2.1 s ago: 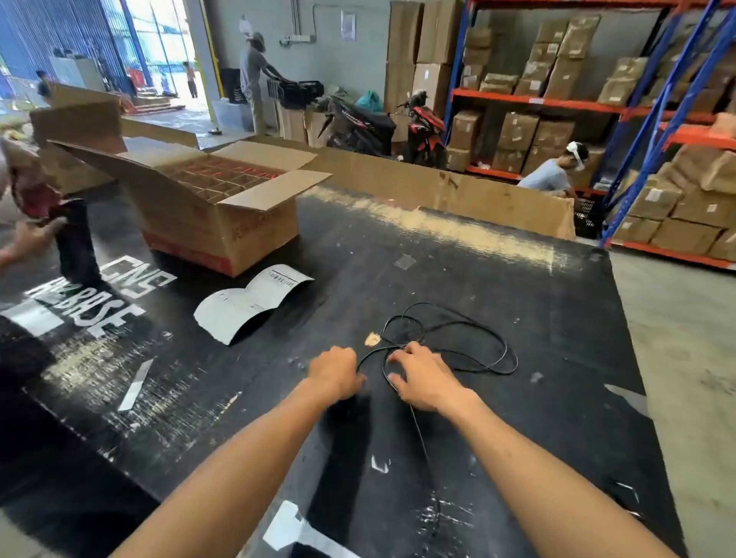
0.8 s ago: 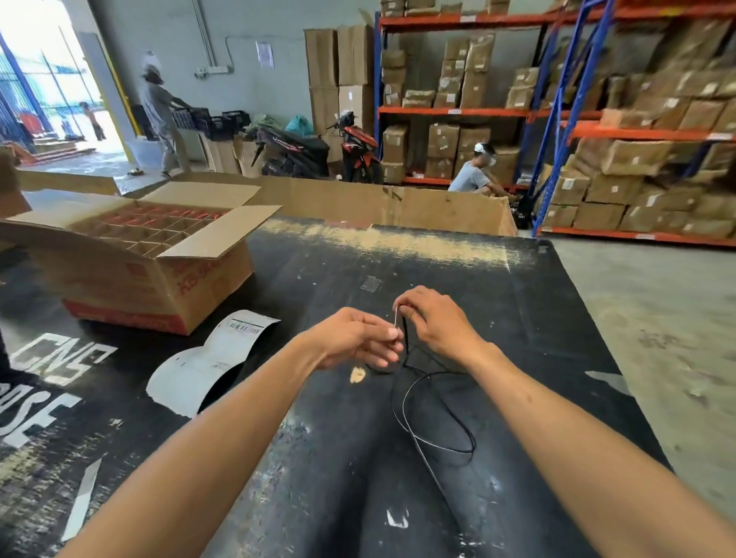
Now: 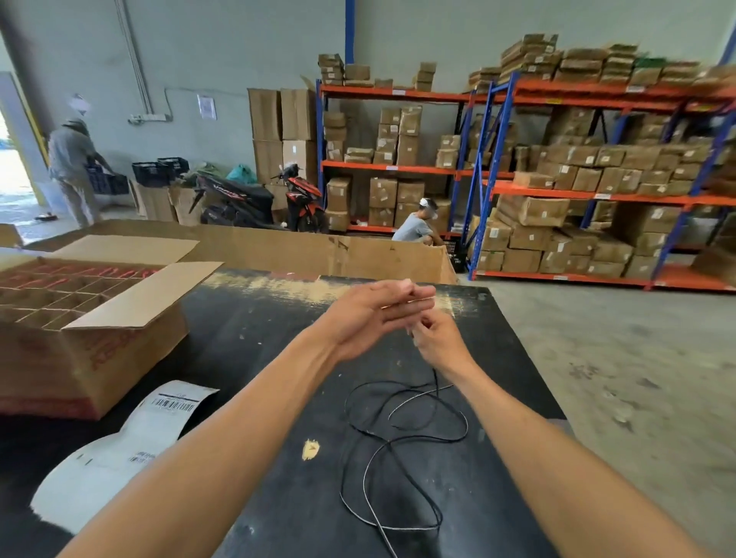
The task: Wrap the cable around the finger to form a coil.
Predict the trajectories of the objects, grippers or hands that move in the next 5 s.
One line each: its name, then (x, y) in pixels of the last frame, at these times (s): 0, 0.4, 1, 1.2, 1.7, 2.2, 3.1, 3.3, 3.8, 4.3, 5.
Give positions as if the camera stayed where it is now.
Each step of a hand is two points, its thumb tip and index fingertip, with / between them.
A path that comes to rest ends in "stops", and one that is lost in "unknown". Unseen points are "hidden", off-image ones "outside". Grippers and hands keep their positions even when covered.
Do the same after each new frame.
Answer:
black cable: (397, 437) (389, 427) (387, 439) (385, 441) (396, 431) (404, 429) (401, 429) (414, 412) (410, 392) (359, 296) (394, 346)
left hand: (409, 292)/(425, 299) (362, 229)/(376, 237) (349, 239)/(359, 248) (344, 261)/(351, 270) (371, 333)/(381, 342) (386, 303)/(400, 307) (365, 316)/(375, 325) (379, 342)/(387, 351) (404, 326)/(410, 334) (360, 262)/(364, 261) (417, 331)/(418, 342)
right hand: (407, 320)/(396, 328) (392, 346)/(379, 355) (383, 377)/(372, 386) (385, 369)/(378, 385) (401, 272)/(407, 277) (408, 283)/(403, 285) (384, 337)/(384, 339) (395, 307)/(397, 303) (420, 297)/(413, 303) (398, 343)/(388, 358) (407, 278)/(408, 279)

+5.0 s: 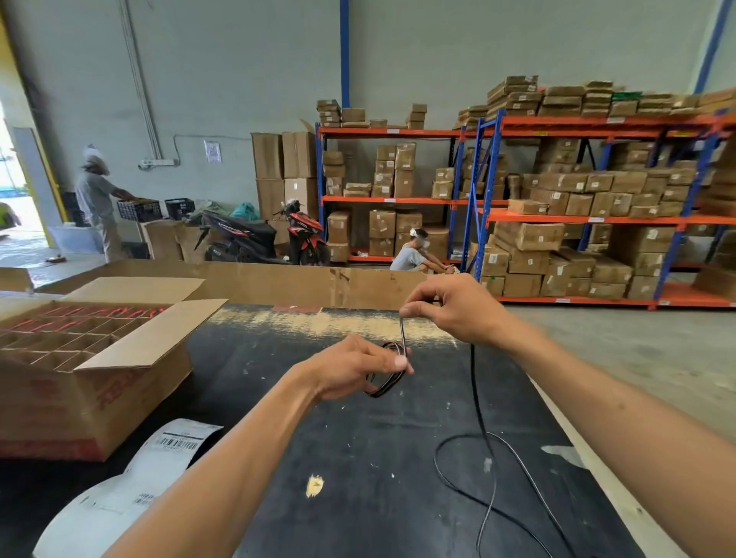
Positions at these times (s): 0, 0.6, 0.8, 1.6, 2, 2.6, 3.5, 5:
black cable: (391, 377) (355, 317) (333, 321) (378, 374) (376, 320) (359, 347) (391, 343) (384, 347)
left hand: (412, 362)/(413, 373) (357, 287)/(369, 291) (336, 288)/(348, 294) (389, 363)/(399, 372) (382, 294)/(394, 299) (374, 329)/(384, 340) (405, 318)/(418, 331) (397, 321)/(407, 335)
right hand: (401, 311)/(402, 312) (389, 376)/(375, 381) (387, 381)/(380, 393) (391, 306)/(389, 310) (388, 348)/(374, 353) (384, 350)/(384, 357) (416, 344)/(407, 344) (413, 320)/(403, 326)

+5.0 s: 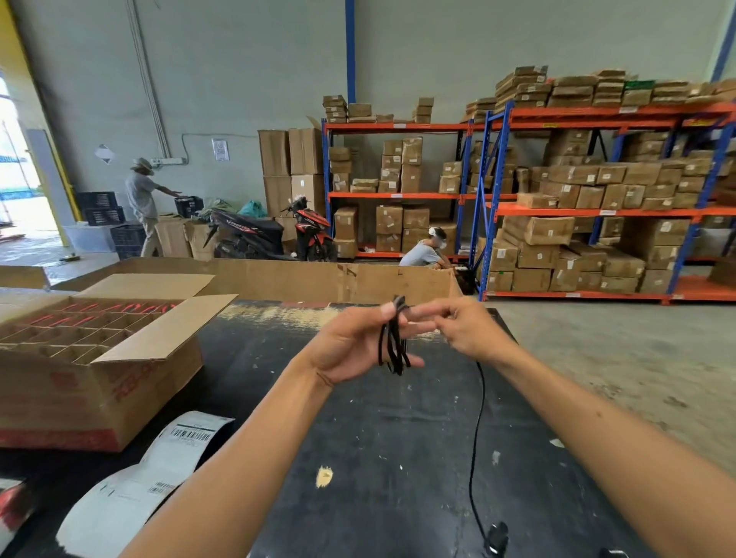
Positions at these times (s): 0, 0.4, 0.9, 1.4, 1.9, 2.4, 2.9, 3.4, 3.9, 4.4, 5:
black cable: (394, 341) (357, 309) (385, 361) (392, 353) (349, 317) (392, 373) (386, 338) (359, 329) (380, 334) (383, 330) (382, 326)
left hand: (408, 314)/(418, 328) (362, 274)/(375, 279) (397, 338)/(409, 350) (402, 327)/(414, 341) (358, 291)/(371, 299) (408, 352)/(419, 367) (385, 299)/(402, 313) (358, 295)/(373, 297) (392, 309)/(402, 319) (393, 304)/(402, 313) (390, 301)/(400, 307)
right hand: (423, 314)/(413, 320) (396, 371)/(383, 375) (402, 308)/(404, 309) (417, 331)/(400, 337) (399, 354)/(396, 373) (404, 312)/(407, 312) (406, 351)/(402, 361) (411, 375)/(394, 371) (405, 329)/(392, 324) (411, 324)/(406, 297) (397, 334)/(394, 319)

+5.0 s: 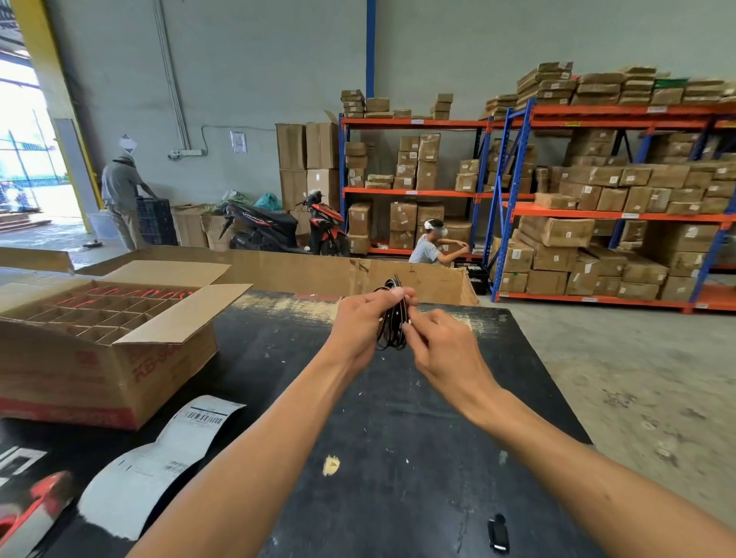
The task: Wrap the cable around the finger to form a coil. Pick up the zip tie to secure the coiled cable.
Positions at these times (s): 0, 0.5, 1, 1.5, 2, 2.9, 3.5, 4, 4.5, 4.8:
black cable: (392, 319) (399, 347) (403, 349) (411, 349) (412, 367) (439, 436) stops
black strap tie with metal buckle: (498, 534) (498, 534) (498, 534) (498, 534) (498, 534) (498, 534) (477, 517) (477, 522) (486, 552) (480, 526)
left hand: (400, 294)/(411, 300) (394, 311)/(405, 319) (396, 303)/(398, 327) (398, 318)/(405, 318) (405, 339)/(403, 336) (438, 412)/(436, 407) (445, 421)/(442, 418) (437, 417)/(437, 416) stops
right hand: (406, 327)/(405, 312) (410, 313)/(392, 283) (412, 313)/(404, 300) (419, 316)/(412, 308) (421, 336)/(419, 330) (491, 494)/(487, 487) (488, 512)/(481, 510) (482, 517)/(481, 517) (470, 552)/(476, 545) (491, 507)/(465, 510)

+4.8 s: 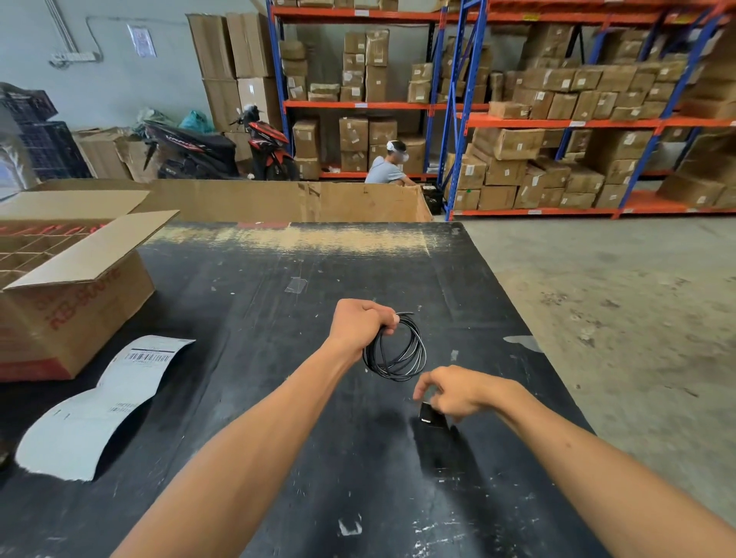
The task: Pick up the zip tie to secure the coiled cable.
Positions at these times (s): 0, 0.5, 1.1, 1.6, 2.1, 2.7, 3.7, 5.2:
black cable: (396, 347) (386, 350) (387, 336) (400, 330) (405, 322) (395, 323) (391, 335) (403, 330)
black strap tie with metal buckle: (432, 415) (420, 405) (399, 319) (408, 309) (417, 297) (408, 290) (407, 305) (413, 289)
left hand: (394, 325)/(395, 322) (383, 327)/(383, 325) (384, 310)/(383, 308) (396, 304)/(396, 303) (404, 294)/(400, 289) (398, 296)/(397, 291) (401, 312)/(399, 305) (411, 296)/(405, 291)
right hand: (443, 398)/(420, 404) (435, 406)/(427, 403) (404, 327)/(400, 323) (415, 324)/(417, 316) (419, 305)/(420, 300) (417, 301)/(412, 293) (415, 303)/(410, 302) (421, 286)/(410, 288)

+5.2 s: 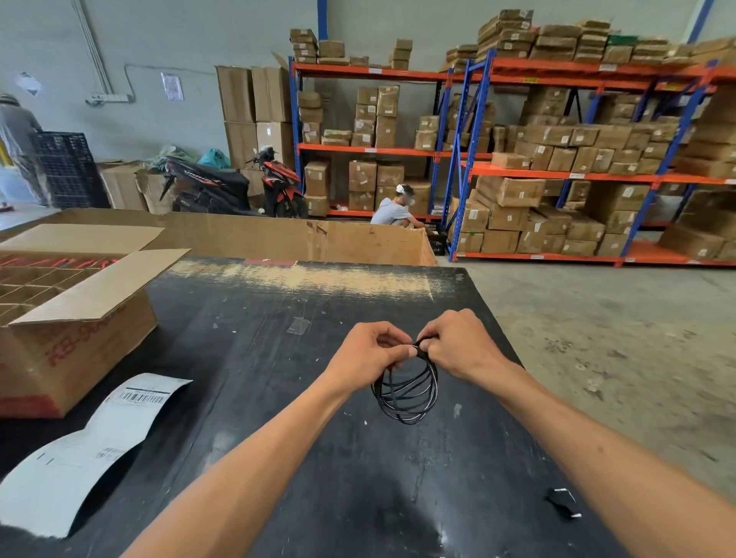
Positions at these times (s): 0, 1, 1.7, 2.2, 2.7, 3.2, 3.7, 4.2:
black cable: (406, 385) (409, 351) (414, 354) (410, 362) (427, 355) (455, 397) (482, 437) (444, 408)
black strap tie with metal buckle: (417, 347) hidden (446, 383) (426, 398) (439, 390) (458, 435) (479, 476) (451, 447)
black strap tie with metal buckle: (563, 503) (563, 503) (563, 503) (563, 503) (563, 503) (563, 503) (565, 507) (482, 403)
left hand: (415, 350)/(408, 344) (403, 330)/(407, 325) (401, 326)/(409, 323) (402, 330)/(410, 326) (413, 327)/(417, 326) (448, 362)/(457, 366) (478, 402)/(490, 409) (435, 378)/(444, 381)
right hand: (425, 340)/(414, 341) (430, 326)/(420, 323) (432, 339)/(424, 341) (421, 335)/(422, 358) (437, 334)/(434, 341) (518, 409)/(512, 410) (555, 507)/(549, 496) (471, 400)/(481, 400)

